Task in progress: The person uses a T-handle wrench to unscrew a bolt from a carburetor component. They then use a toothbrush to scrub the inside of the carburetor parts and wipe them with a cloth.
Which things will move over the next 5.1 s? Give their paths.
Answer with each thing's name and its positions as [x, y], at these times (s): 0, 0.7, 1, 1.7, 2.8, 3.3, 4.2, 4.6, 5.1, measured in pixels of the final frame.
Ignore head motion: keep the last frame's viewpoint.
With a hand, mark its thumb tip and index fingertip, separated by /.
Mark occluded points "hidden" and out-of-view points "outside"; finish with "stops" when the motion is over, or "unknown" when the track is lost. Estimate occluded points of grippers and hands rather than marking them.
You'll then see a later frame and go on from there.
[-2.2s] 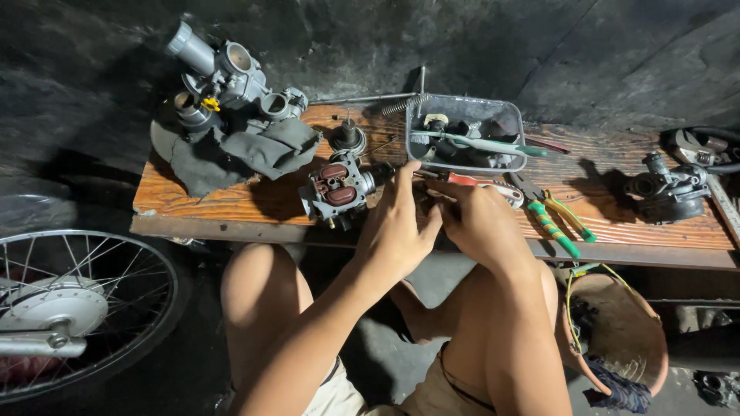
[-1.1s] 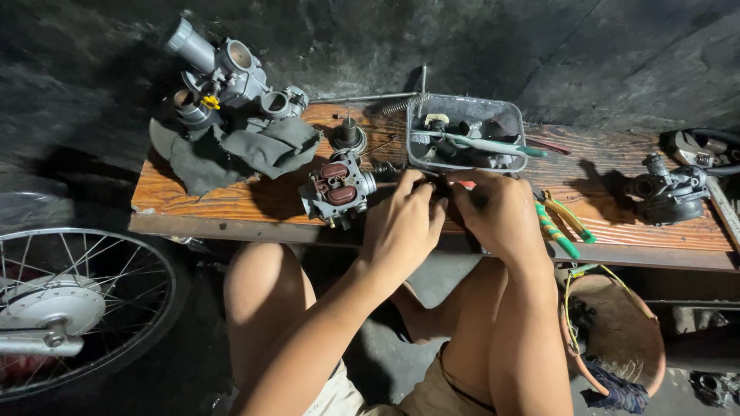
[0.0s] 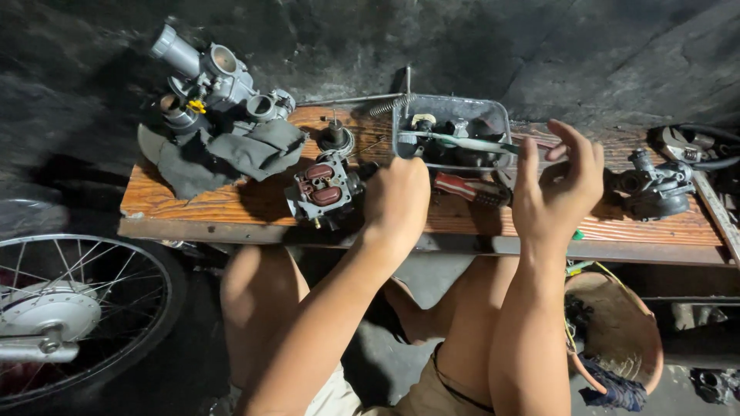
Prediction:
green and white toothbrush: [468, 143] [471, 145] [470, 155] [505, 148] [501, 140] [498, 142] [479, 166] [510, 142] [503, 141]
small brass jet: hidden hidden hidden [420, 119] [437, 114] [428, 114] stops
left hand: [402, 184]/[410, 192] [400, 182]/[408, 186] [401, 162]/[404, 160] [428, 125]/[419, 103] [429, 112]/[424, 96] [414, 107]/[413, 109] [426, 111]/[416, 100] [435, 119]/[426, 108] [441, 117]/[419, 97]
right hand: [530, 139]/[548, 126] [496, 138]/[496, 138] [466, 154]/[486, 146] [530, 150]/[525, 158] [529, 147]/[523, 148] [523, 150]/[521, 148] [469, 160]/[470, 161] [532, 142]/[527, 148] [513, 151]/[515, 153]

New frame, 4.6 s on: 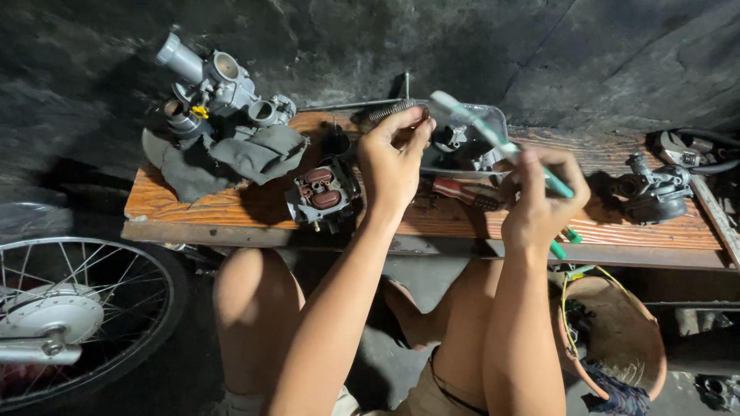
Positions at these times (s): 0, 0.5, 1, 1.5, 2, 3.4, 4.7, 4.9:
green and white toothbrush: [504, 144] [497, 144] [497, 143] [497, 145] [487, 151] [450, 166] stops
small brass jet: [427, 112] [426, 113] [430, 114] [423, 113] hidden hidden [243, 144] [238, 145]
grey cloth: [231, 161] [231, 161] [231, 161] [231, 161] [231, 161] [231, 161] [264, 165] [266, 164]
left hand: [431, 122]/[422, 112] [436, 120]/[415, 101] [438, 123]/[420, 100] [430, 120]/[417, 92] [418, 108]/[422, 106] [405, 133]/[412, 124] [244, 188]/[225, 182] [240, 202]/[225, 207]
right hand: [526, 145]/[521, 151] [507, 153]/[509, 156] [509, 154]/[511, 152] [519, 155]/[516, 155] [497, 158]/[502, 161] [404, 140]/[412, 128] [249, 146]/[258, 139] [254, 148]/[259, 141]

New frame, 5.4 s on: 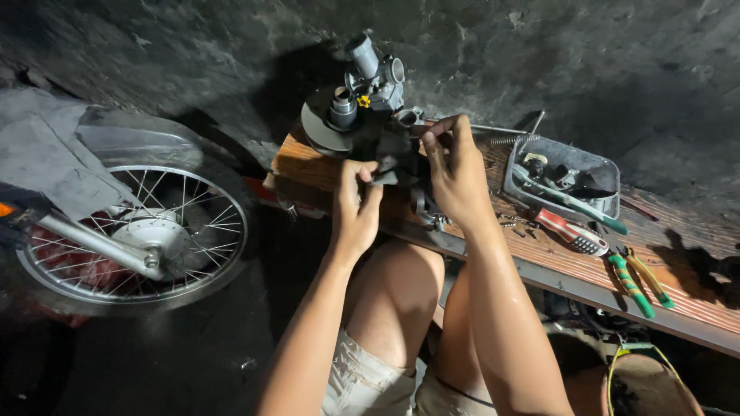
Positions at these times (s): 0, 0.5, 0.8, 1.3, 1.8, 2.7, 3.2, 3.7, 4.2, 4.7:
grey cloth: [391, 159] [391, 163] [379, 170] [403, 176] [394, 150] [411, 157] [411, 177] [405, 176] [413, 162] [425, 163]
left hand: [376, 184]/[367, 181] [375, 182]/[390, 172] [353, 165]/[355, 142] [394, 152]/[412, 141] [382, 125]/[371, 116] [421, 143]/[422, 133] [430, 144]/[427, 132] [408, 134]/[406, 127] [410, 143]/[407, 139] [422, 129]/[423, 138]
right hand: [430, 134]/[434, 132] [431, 133]/[432, 136] [423, 134]/[426, 138] [420, 149]/[424, 146] [435, 140]/[435, 131] [432, 137]/[428, 145] [446, 129]/[441, 139] [416, 146]/[416, 122] [424, 142]/[427, 121] [438, 138]/[435, 126]

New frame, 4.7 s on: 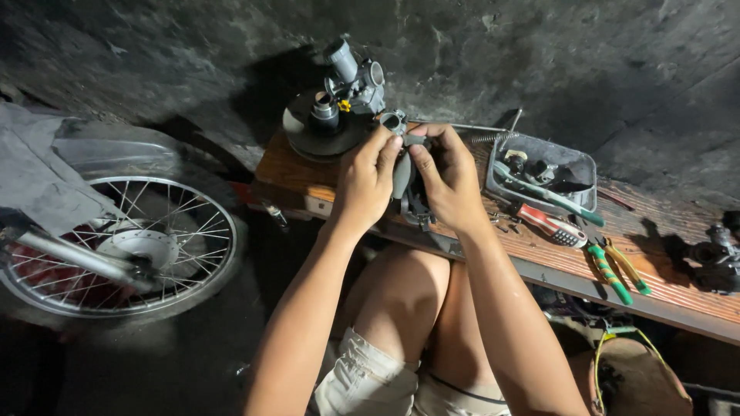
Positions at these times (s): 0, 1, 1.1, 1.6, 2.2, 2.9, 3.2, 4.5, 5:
small brass jet: hidden [402, 144] [404, 142] [415, 134] [419, 132] [444, 173] [432, 170] hidden [442, 188]
grey cloth: [405, 168] [397, 167] [399, 166] [402, 167] [365, 141] [350, 138] [333, 146] stops
carburetor body with brown floats: [416, 202] [416, 202] [416, 202] [416, 202] [416, 202] [416, 202] [416, 202] [445, 200] [446, 201]
left hand: [399, 136]/[401, 144] [390, 144]/[397, 156] [396, 140]/[401, 151] [396, 158]/[389, 153] [350, 112]/[342, 111] [366, 151]/[349, 121] [416, 191]/[413, 167] [442, 185]/[432, 180] [434, 185]/[445, 176]
right hand: [415, 143]/[412, 132] [400, 152]/[406, 132] [398, 151]/[402, 140] [426, 134]/[419, 137] [423, 139]/[422, 139] [443, 172]/[453, 165] [437, 176]/[441, 171] [418, 218]/[459, 159] [419, 218]/[458, 163]

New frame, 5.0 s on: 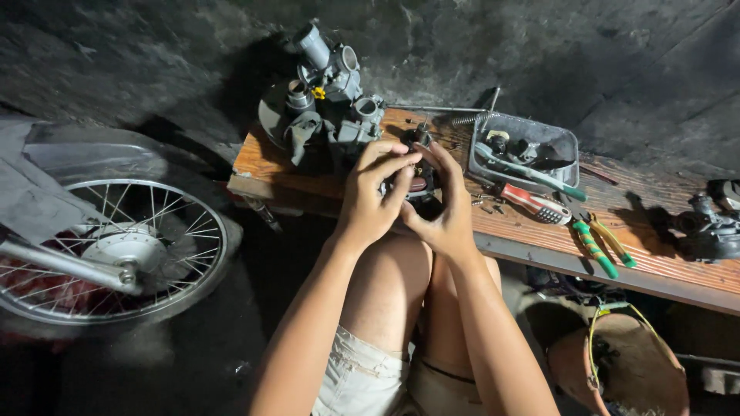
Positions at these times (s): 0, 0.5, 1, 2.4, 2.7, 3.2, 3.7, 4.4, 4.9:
left hand: [410, 167]/[420, 157] [422, 168]/[408, 159] [417, 167]/[418, 163] [413, 166]/[419, 161] [419, 167]/[412, 166] [416, 163]/[418, 165] [394, 171]/[396, 150] [415, 207]/[394, 160] [417, 206]/[393, 157]
right hand: [398, 202]/[434, 143] [397, 201]/[431, 143] [397, 201]/[432, 144] [399, 201]/[431, 146] [396, 203]/[429, 145] [399, 202]/[434, 144] [461, 182]/[455, 163] [481, 185]/[464, 190] [490, 185]/[463, 206]

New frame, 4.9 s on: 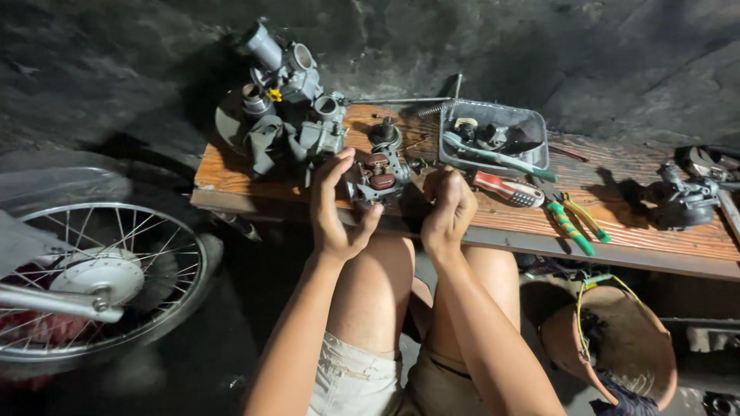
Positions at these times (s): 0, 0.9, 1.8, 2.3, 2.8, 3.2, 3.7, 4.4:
green and white toothbrush: [499, 158] [508, 151] [563, 174] [552, 179] [532, 156] [541, 150] [558, 136] [571, 124]
silver carburetor float bowl: [494, 135] [494, 135] [524, 141] [542, 144] [518, 112] [506, 116] [497, 113] [491, 112]
left hand: [381, 206]/[352, 158] [462, 136]/[463, 110] [547, 152]/[516, 163] [552, 141]/[536, 157] [513, 118]/[510, 120] [514, 123]/[484, 87] [507, 120]/[492, 110] [495, 119]/[483, 99]
right hand: [456, 177]/[432, 201] [537, 166]/[532, 150] [556, 182]/[555, 170] [558, 187]/[551, 172] [544, 156]/[538, 155] [545, 159]/[543, 145] [559, 145]/[569, 137] [572, 128]/[578, 139]

